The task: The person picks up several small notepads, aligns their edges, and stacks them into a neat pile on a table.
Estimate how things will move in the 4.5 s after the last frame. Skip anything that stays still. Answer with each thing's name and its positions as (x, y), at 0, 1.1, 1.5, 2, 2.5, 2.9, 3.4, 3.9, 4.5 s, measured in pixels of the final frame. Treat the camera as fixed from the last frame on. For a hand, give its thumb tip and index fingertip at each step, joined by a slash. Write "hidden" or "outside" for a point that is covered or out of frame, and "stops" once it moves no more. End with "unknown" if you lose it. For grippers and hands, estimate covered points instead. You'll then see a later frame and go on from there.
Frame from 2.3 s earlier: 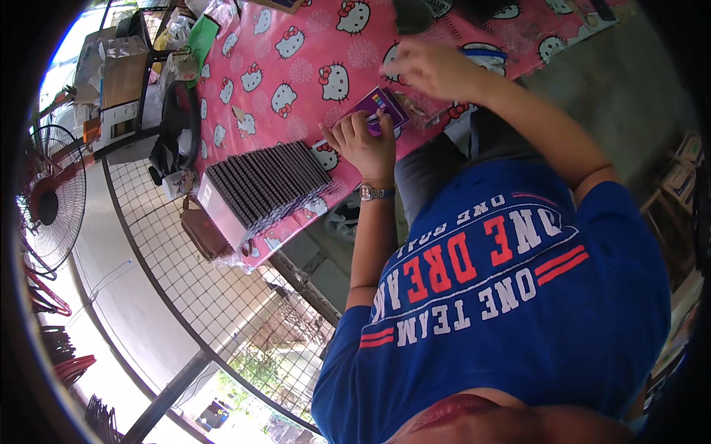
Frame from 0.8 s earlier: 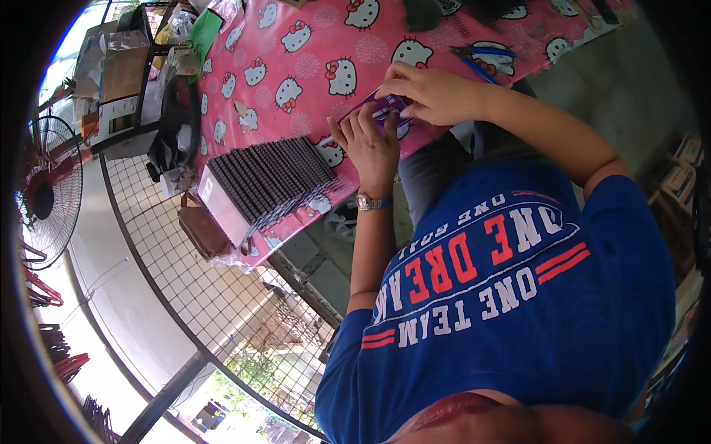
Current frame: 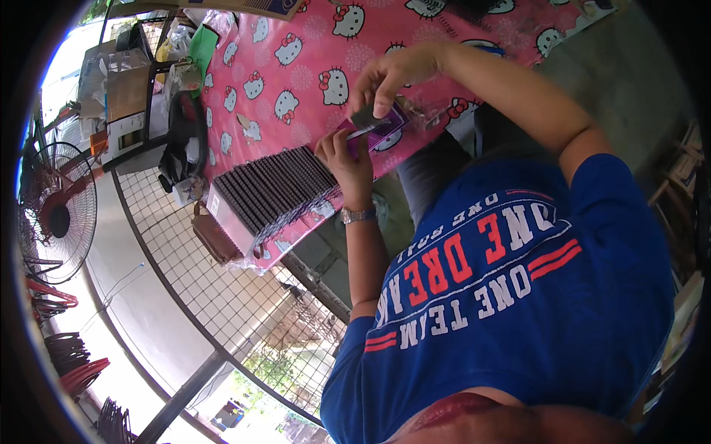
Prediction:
purple spiral notepad: (375, 125) (376, 124) (376, 123) (363, 110) (357, 106) (307, 150) (219, 208) (228, 215) (226, 216)
blue-handled pliers: (455, 66) (455, 66) (455, 66) (462, 72) (371, 154) (399, 125) (441, 91) stops
dark green curved rubber pad: (366, 115) (359, 120) (358, 120) (387, 52) stops
left hand: (363, 136)/(350, 129) (355, 137)/(347, 127) (354, 136)/(346, 129) (343, 136)/(341, 131) (351, 140)/(346, 135) (285, 173)/(274, 170) (211, 203)/(194, 188) (217, 216)/(205, 207) (389, 143)/(388, 128)
right hand: (381, 115)/(364, 112) (376, 115)/(363, 107) (372, 118)/(358, 113) (466, 87)/(462, 63) (395, 159)/(373, 136) (420, 134)/(400, 109) (429, 22)/(425, 7) (445, 1)/outside (397, 83)/(379, 73)

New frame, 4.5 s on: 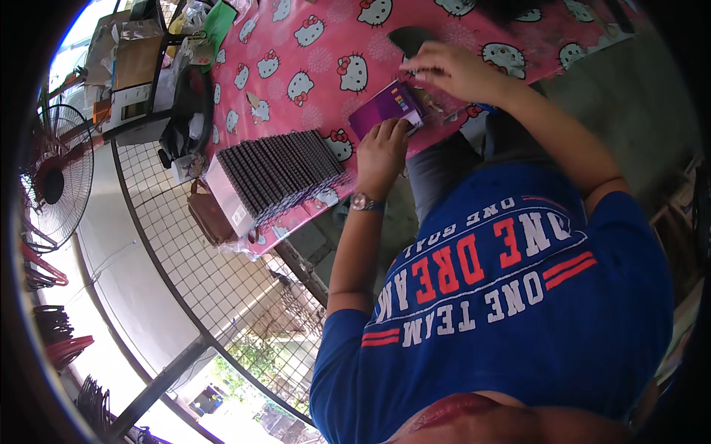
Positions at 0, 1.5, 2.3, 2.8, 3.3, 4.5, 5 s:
blue-handled pliers: (484, 107) (484, 107) (484, 107) (484, 107) (484, 107) (389, 146) (386, 155)
dark green curved rubber pad: (410, 40) (419, 53) (395, 90) (382, 106) (413, 34) (419, 25) (419, 25)
left hand: (402, 137)/(403, 121) (395, 124)/(391, 111) (383, 126)/(368, 116) (380, 126)/(362, 114) (374, 123)/(361, 115) (370, 116)/(361, 112) (363, 129)/(359, 117)
right hand: (419, 76)/(402, 64) (424, 63)/(401, 50) (408, 101)/(391, 99) (396, 112)/(380, 106) (420, 52)/(405, 32) (415, 154)/(394, 124) (397, 152)/(384, 129)

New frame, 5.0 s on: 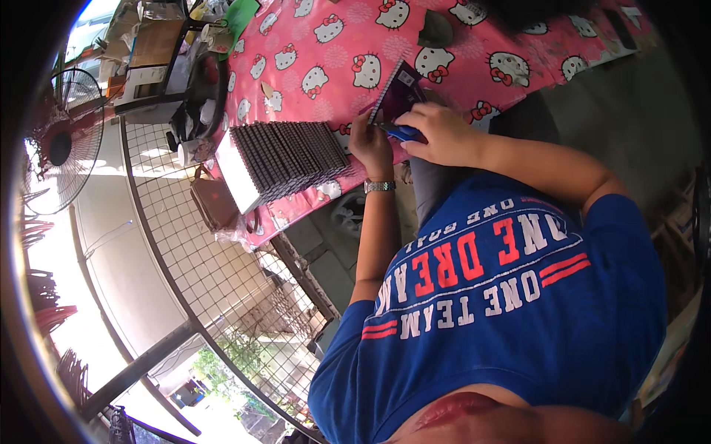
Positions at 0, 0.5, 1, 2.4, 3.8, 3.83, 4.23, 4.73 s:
purple spiral notepad: (397, 94) (231, 171) stops
blue-handled pliers: (400, 132) (465, 80) (481, 73) stops
dark green curved rubber pad: (435, 30) (435, 30) (435, 30) (435, 30) (418, 78) (413, 75) (401, 81) (389, 89)
left hand: (375, 121)/(372, 109) (223, 200)/(214, 200) (285, 173)/(268, 175) (400, 98)/(394, 91) (398, 114)/(384, 102) (396, 114)/(383, 102) (389, 109)/(379, 99) (389, 109)/(377, 98)
right hand: (407, 142)/(396, 120) (475, 84)/(472, 63) (479, 11)/(476, 2) (421, 92)/(411, 87) (418, 104)/(402, 96) (416, 103)/(401, 93) (406, 98)/(392, 92) (398, 96)/(386, 90)

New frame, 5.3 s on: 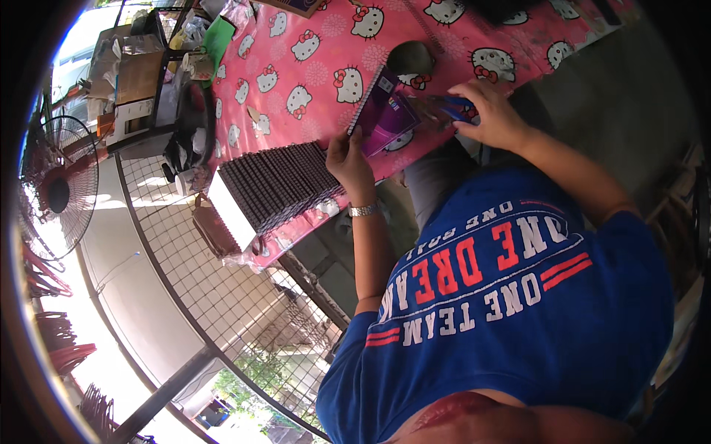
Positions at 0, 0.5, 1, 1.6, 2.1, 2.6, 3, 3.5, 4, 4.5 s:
purple spiral notepad: (373, 102) (342, 104) (226, 231) (222, 202) (227, 211) stops
blue-handled pliers: (453, 108) (385, 156) (452, 92) (477, 76) stops
left hand: (357, 129)/(354, 127) (337, 141)/(335, 140) (189, 187)/(192, 180) (219, 206)/(208, 196) (399, 141)/(397, 124) (387, 144)/(381, 127) (385, 145)/(384, 127) (397, 145)/(393, 127) (379, 119)/(371, 107) (379, 113)/(368, 103)
right hand: (459, 126)/(452, 96) (394, 165)/(377, 145) (454, 85)/(443, 58) (418, 6)/outside (413, 36)/(400, 31) (415, 90)/(405, 82) (412, 90)/(403, 83) (424, 95)/(414, 88) (419, 94)/(412, 87) (400, 138)/(381, 97)

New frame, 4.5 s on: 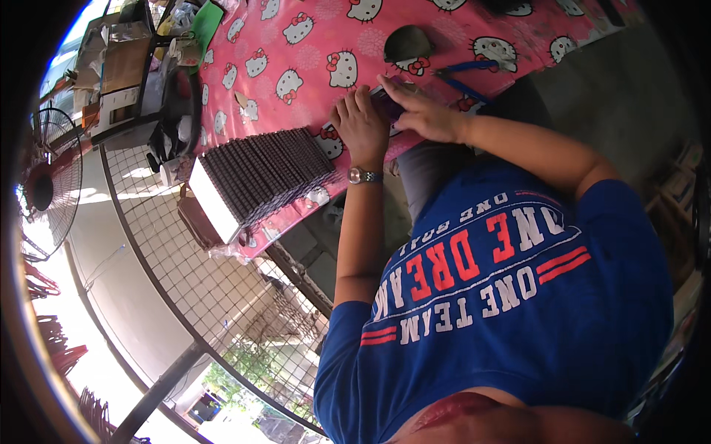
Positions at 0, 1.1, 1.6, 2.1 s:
dark green curved rubber pad: (407, 44) (407, 44) (396, 41) (392, 85)
left hand: (374, 98)/(364, 87) (394, 108)/(381, 96) (393, 109)/(387, 98) (392, 119)/(375, 106)
right hand: (396, 124)/(378, 82) (394, 96)/(377, 80) (431, 67)/(418, 47) (413, 97)/(404, 92)

